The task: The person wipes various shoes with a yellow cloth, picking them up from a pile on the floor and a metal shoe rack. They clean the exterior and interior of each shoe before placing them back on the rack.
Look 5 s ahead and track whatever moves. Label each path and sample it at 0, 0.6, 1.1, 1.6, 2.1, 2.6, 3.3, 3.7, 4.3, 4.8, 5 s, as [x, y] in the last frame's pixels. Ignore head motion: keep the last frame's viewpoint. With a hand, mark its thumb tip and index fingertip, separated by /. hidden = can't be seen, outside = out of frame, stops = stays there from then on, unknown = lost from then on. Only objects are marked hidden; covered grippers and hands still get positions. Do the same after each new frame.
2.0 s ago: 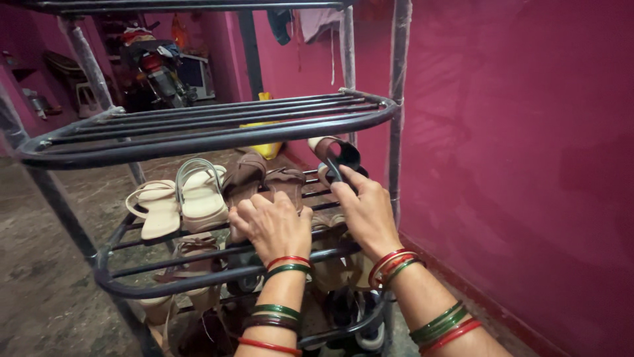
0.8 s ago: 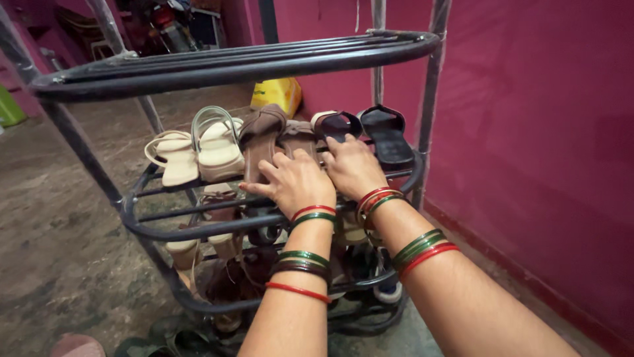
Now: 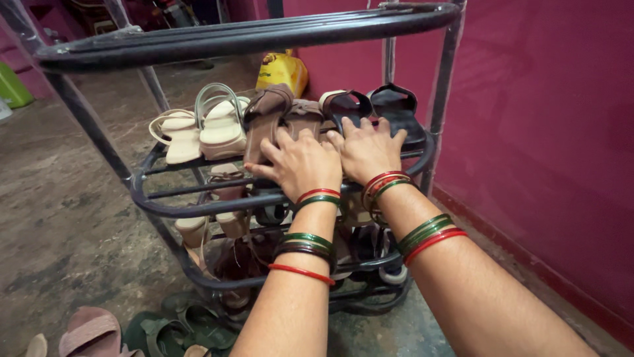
black slide sandal with cream-trimmed strap: [349, 115] [354, 132] stops
left hand: [324, 142]/[306, 141] [332, 139]/[326, 121] [255, 242]/[252, 207] outside/[172, 321] outside outside outside outside outside [232, 355]/[241, 346] [239, 348]/[250, 338]
right hand: [331, 136]/[348, 121] [332, 136]/[348, 106] [260, 237]/[245, 202] outside/[156, 325] outside outside outside outside outside outside/[316, 353] outside/[304, 346]

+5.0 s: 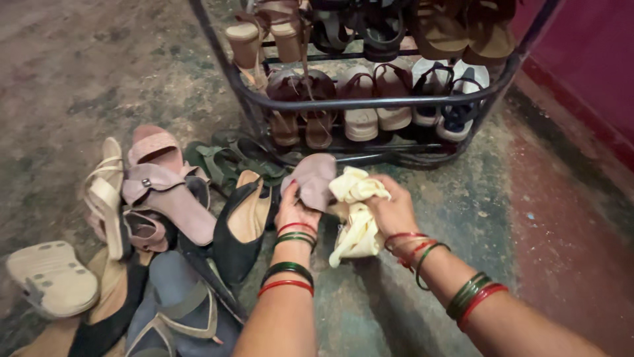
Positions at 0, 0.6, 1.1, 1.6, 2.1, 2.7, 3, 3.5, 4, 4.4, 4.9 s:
yellow cloth: [357, 212] [359, 77] hidden [474, 114] [459, 139] [434, 147] [451, 141] [437, 170] [463, 284] [510, 343] [461, 277]
pink slide sandal with buckle: [310, 193] [337, 86] [359, 56] [371, 115] [385, 105] [244, 276] [267, 277] [260, 249] [419, 153] hidden hidden
left hand: [293, 183]/[302, 179] [279, 78]/[338, 47] [239, 61]/[318, 6] [265, 104]/[315, 49] [283, 105]/[322, 69] [366, 113]/[348, 145] [379, 112]/[358, 143] [369, 117]/[343, 148] [275, 82]/[322, 66] [257, 74]/[298, 19] [297, 67]/[338, 93]
right hand: [365, 198]/[361, 181] [321, 110]/[349, 95] [363, 88]/[396, 58] [407, 81]/[416, 76] [446, 73]/[442, 76] [402, 159]/[397, 115] [407, 145]/[410, 98] [408, 159]/[400, 127] [392, 174]/[375, 127] [386, 247]/[344, 165] [392, 177]/[383, 159]

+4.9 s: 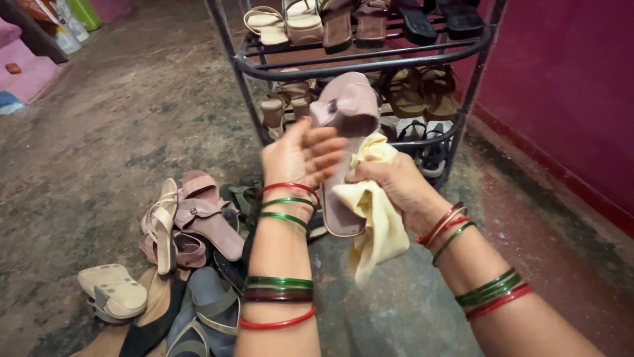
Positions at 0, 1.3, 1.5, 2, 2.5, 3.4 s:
yellow cloth: [374, 203] [333, 163] [338, 156] [351, 167] [349, 206] [369, 192]
pink slide sandal with buckle: [347, 154] [316, 149] [331, 152] [339, 148] [306, 141] [289, 140]
left hand: [303, 119]/[325, 132] [284, 140]/[336, 129] [303, 139]/[344, 129] [314, 132]/[350, 132] [267, 122]/[312, 116] [238, 118]/[297, 105]
right hand: [353, 172]/[349, 165] [336, 172]/[340, 140] [340, 161]/[335, 139] [344, 163]/[341, 139] [340, 216]/[332, 192] [365, 189]/[356, 177]

